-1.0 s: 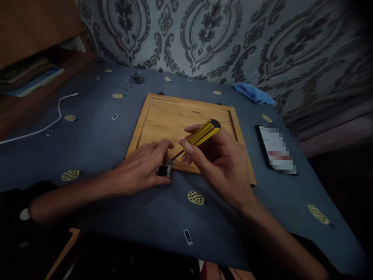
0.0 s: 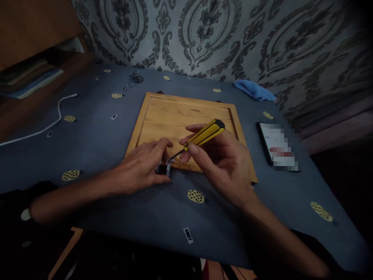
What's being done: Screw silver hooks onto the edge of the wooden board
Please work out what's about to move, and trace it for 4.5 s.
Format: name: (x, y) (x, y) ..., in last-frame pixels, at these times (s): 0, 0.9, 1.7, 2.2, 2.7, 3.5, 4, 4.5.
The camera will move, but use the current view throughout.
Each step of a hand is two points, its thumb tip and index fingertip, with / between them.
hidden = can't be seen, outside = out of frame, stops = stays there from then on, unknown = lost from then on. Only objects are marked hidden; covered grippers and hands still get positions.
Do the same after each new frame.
yellow and black screwdriver: (202, 137) (209, 139) (204, 140) (202, 139) (209, 136) (201, 138) (202, 138) (211, 136)
left hand: (168, 178)/(173, 151) (168, 178)/(172, 151) (169, 177)/(172, 152) (169, 178)/(172, 152) (168, 178)/(173, 150) (167, 181)/(172, 143) (168, 178)/(176, 147) (168, 176)/(175, 147)
right hand: (181, 144)/(186, 132) (182, 144)/(193, 143) (181, 144)/(189, 144) (180, 143)/(190, 146) (187, 138)/(199, 145) (185, 141)/(195, 150) (185, 143)/(196, 153) (188, 141)/(200, 151)

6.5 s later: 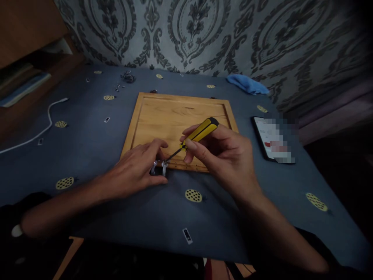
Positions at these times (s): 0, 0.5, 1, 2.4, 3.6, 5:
yellow and black screwdriver: (196, 135) (210, 137) (205, 140) (195, 138) (202, 140) (201, 141)
right hand: (179, 140)/(183, 137) (187, 138)/(200, 146) (180, 144)/(195, 148) (179, 149)/(181, 137) (182, 144)/(191, 145) (179, 144)/(186, 145)

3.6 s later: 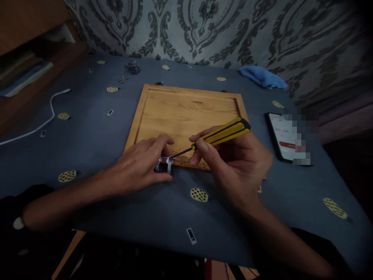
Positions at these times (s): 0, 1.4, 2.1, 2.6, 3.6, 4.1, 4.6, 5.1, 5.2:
yellow and black screwdriver: (217, 136) (215, 137) (215, 132) (212, 131) (221, 130) (217, 133) (217, 136) (211, 132) (212, 132)
right hand: (193, 140)/(202, 141) (189, 139)/(196, 141) (190, 135)/(199, 138) (191, 135)/(199, 134) (203, 130)/(207, 123) (196, 135)/(203, 131) (188, 140)/(200, 140) (191, 138)/(196, 136) (190, 137)/(198, 139)

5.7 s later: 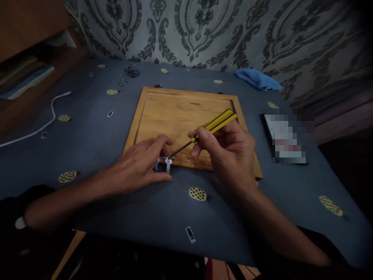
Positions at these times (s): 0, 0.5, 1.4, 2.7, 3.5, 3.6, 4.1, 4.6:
yellow and black screwdriver: (210, 129) (228, 124) (212, 132) (208, 132) (210, 133) (210, 133) (210, 129) (211, 128)
right hand: (193, 128)/(200, 134) (213, 120)/(214, 130) (193, 132)/(198, 135) (182, 145)/(190, 139) (182, 139)/(194, 137) (183, 140)/(193, 130) (192, 136)/(194, 136) (196, 131)/(197, 135)

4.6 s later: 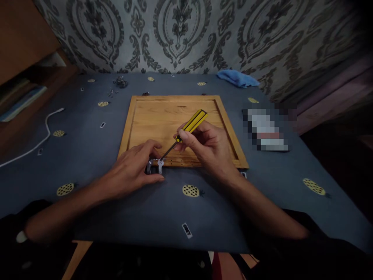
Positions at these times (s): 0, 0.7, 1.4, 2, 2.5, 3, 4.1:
yellow and black screwdriver: (188, 128) (191, 133) (186, 138) (187, 136) (188, 130) (198, 131) (174, 129)
right hand: (174, 133)/(179, 136) (173, 136)/(180, 140) (166, 145)/(171, 136) (165, 147)/(172, 145) (166, 137)/(178, 138) (172, 135)/(182, 141) (159, 142)/(168, 138)

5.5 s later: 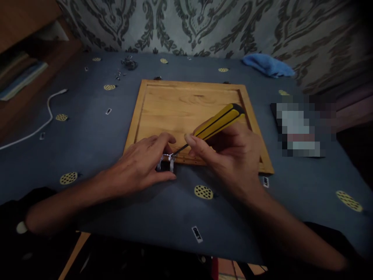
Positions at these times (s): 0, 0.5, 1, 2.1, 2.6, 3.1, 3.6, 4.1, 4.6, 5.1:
yellow and black screwdriver: (213, 126) (215, 123) (215, 122) (220, 134) (217, 134) (216, 129) (218, 120) (218, 121) (225, 129) (211, 137)
right hand: (177, 137)/(194, 139) (203, 122)/(204, 123) (204, 118)/(210, 127) (194, 141)/(211, 142) (190, 146)/(196, 139) (190, 136)/(194, 137) (190, 127)/(203, 127) (199, 122)/(208, 126) (198, 131)/(208, 137) (190, 147)/(188, 140)

